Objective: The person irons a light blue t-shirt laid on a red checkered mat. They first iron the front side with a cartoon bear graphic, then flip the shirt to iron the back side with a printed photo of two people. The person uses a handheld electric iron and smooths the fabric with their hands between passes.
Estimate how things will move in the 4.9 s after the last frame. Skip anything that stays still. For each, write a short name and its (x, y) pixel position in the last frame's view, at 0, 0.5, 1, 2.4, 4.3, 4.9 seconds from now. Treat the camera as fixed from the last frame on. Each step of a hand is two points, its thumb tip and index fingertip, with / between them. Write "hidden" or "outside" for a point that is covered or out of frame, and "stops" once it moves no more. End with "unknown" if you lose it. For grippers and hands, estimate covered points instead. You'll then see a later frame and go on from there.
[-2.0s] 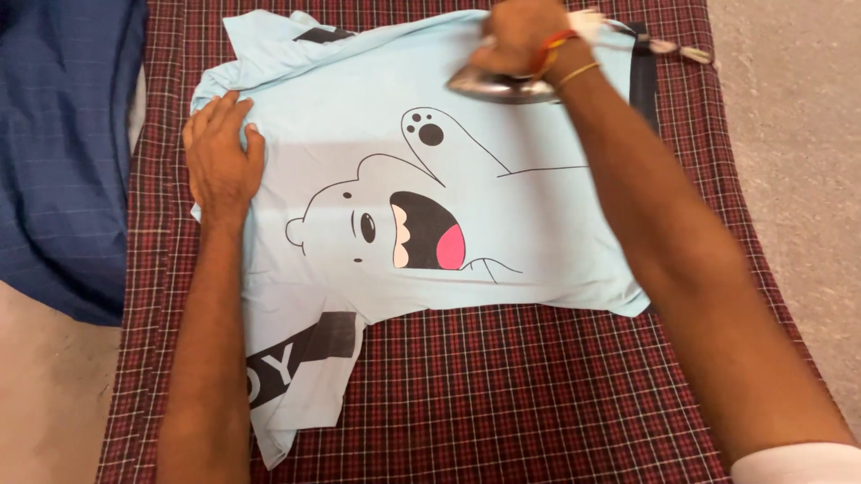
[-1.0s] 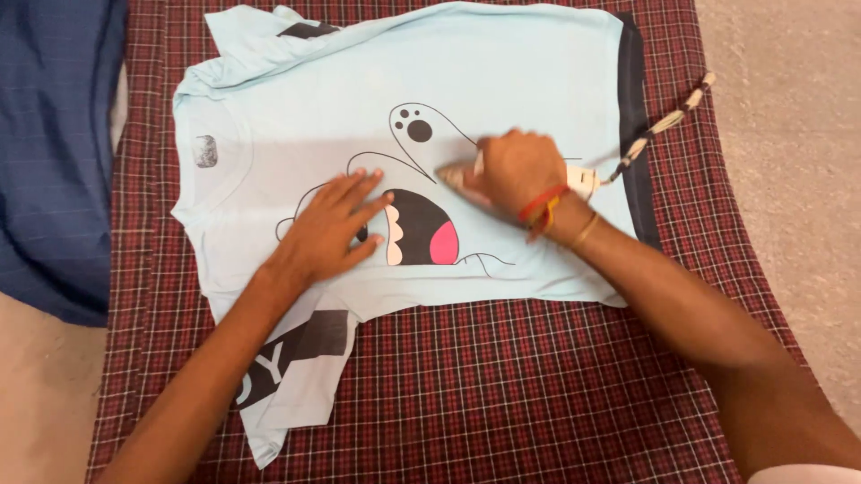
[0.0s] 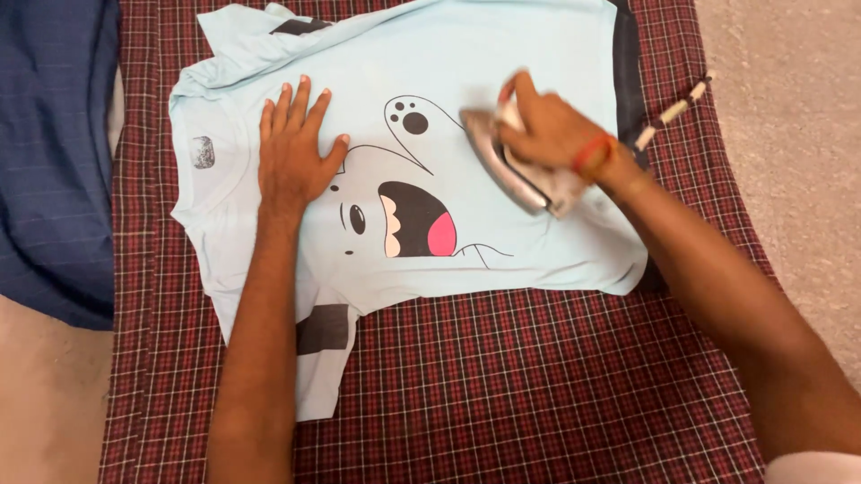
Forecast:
electric clothes iron: (529, 164) (433, 204) (352, 122) (546, 223) hidden hidden
left hand: (345, 138)/(324, 91) (329, 126)/(312, 87) (306, 115)/(294, 82) (397, 229)/(400, 208) (267, 219)/(238, 188) (211, 321)/(223, 286)
right hand: (497, 128)/(509, 96) (390, 181)/(389, 172) (310, 63)/(323, 51) (515, 203)/(510, 192) (629, 33)/(642, 17) (619, 263)/(606, 241)

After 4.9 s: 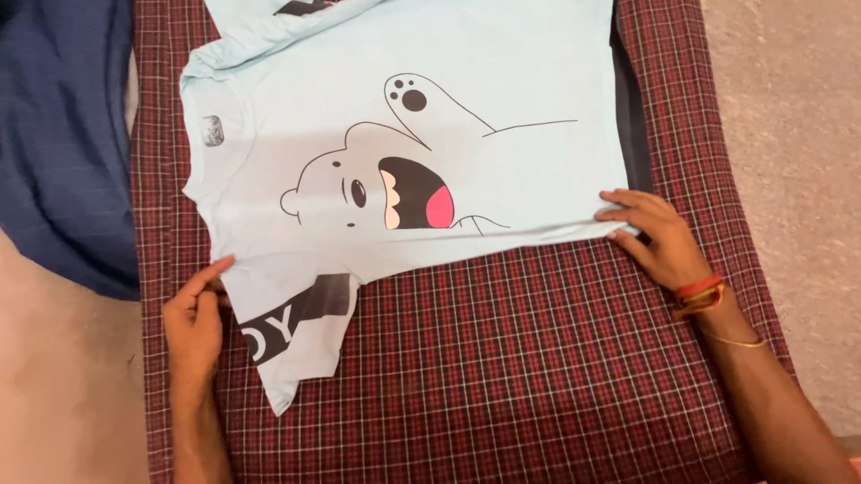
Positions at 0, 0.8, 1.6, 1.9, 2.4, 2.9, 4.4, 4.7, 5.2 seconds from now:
light blue printed t-shirt: (410, 136) (405, 140) outside (427, 293) (423, 167) (418, 167) (423, 160) (418, 174) (422, 182)
left hand: (219, 288)/(229, 256) (233, 288)/(240, 264) (37, 374)/(50, 360) (52, 197)/(64, 195) (204, 83)/(202, 59) (289, 151)/(267, 119) (257, 293)/(263, 268) (297, 345)/(279, 294) (274, 426)/(272, 387)
right hand: (610, 236)/(597, 215) (624, 235)/(609, 213) (801, 311)/(785, 291) (752, 158)/(744, 146) (591, 21)/outside (539, 102)/(551, 66) (615, 249)/(615, 238) (630, 246)/(629, 229) (665, 266)/(664, 268)

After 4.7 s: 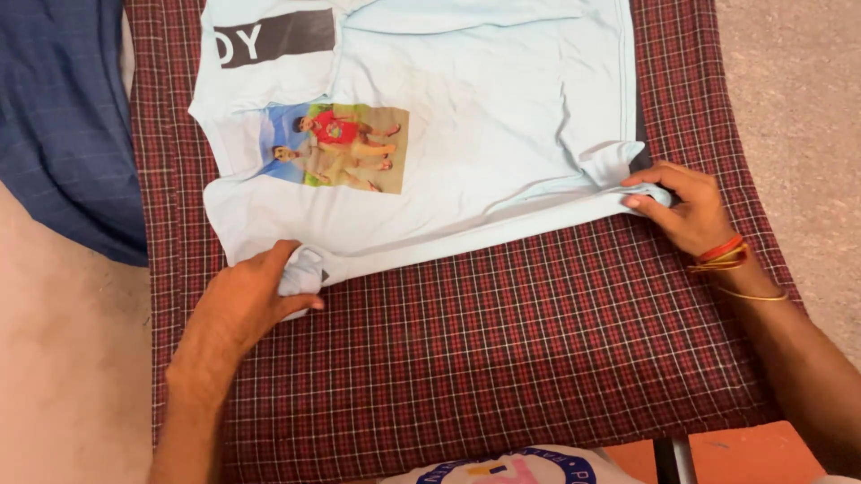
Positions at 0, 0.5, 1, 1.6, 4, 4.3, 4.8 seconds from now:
electric clothes iron: hidden hidden hidden hidden (517, 63) (495, 104) (493, 80)
left hand: (309, 300)/(290, 252) (292, 371)/(288, 338) (414, 112)/(409, 73) (330, 108)/(299, 76) (535, 278)/(560, 242) (531, 253)/(536, 247) (534, 263)/(545, 251)
right hand: (628, 200)/(627, 184) (662, 220)/(661, 223) (436, 98)/(440, 51) (538, 52)/(565, 10) (477, 71)/(488, 30) (453, 104)/(479, 70) unknown

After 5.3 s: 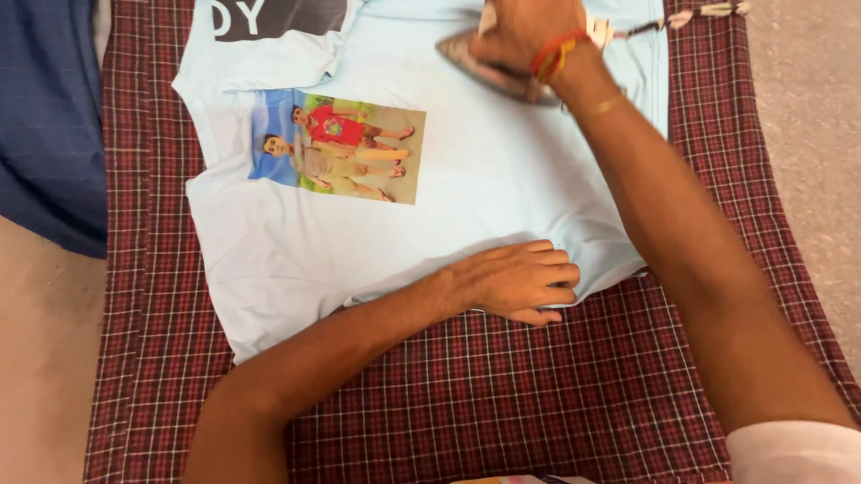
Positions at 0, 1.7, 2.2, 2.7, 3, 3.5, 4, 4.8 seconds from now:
electric clothes iron: (517, 56) (490, 82) (477, 71) (465, 59) (479, 150) (400, 74) (366, 38) (531, 91)
right hand: (485, 46)/(494, 20) (440, 62)/(473, 40) unknown

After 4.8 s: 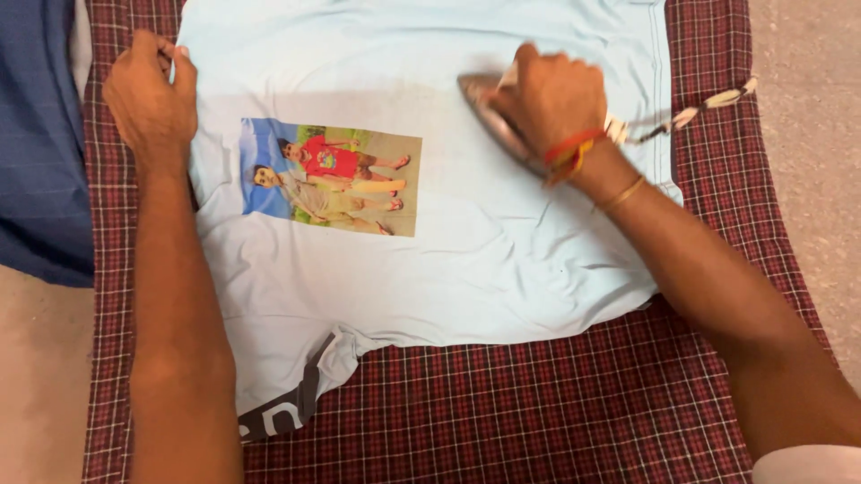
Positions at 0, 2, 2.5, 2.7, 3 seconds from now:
electric clothes iron: (533, 124) (503, 98) (678, 99) (680, 91) (684, 79)
right hand: (490, 97)/(531, 78) (476, 51)/(487, 52) (674, 31)/(692, 36) unknown

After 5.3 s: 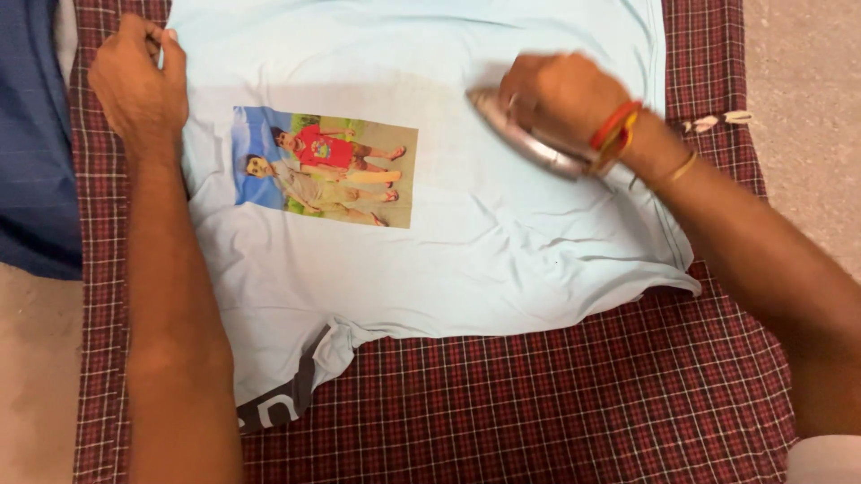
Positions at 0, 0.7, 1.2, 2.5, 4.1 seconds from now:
electric clothes iron: (543, 132) (447, 64) (435, 75) (627, 104) (649, 94)
right hand: (510, 104)/(508, 104) (419, 37)/(427, 30) (400, 41)/(412, 42) (610, 63)/(613, 56) (625, 57)/(633, 59)

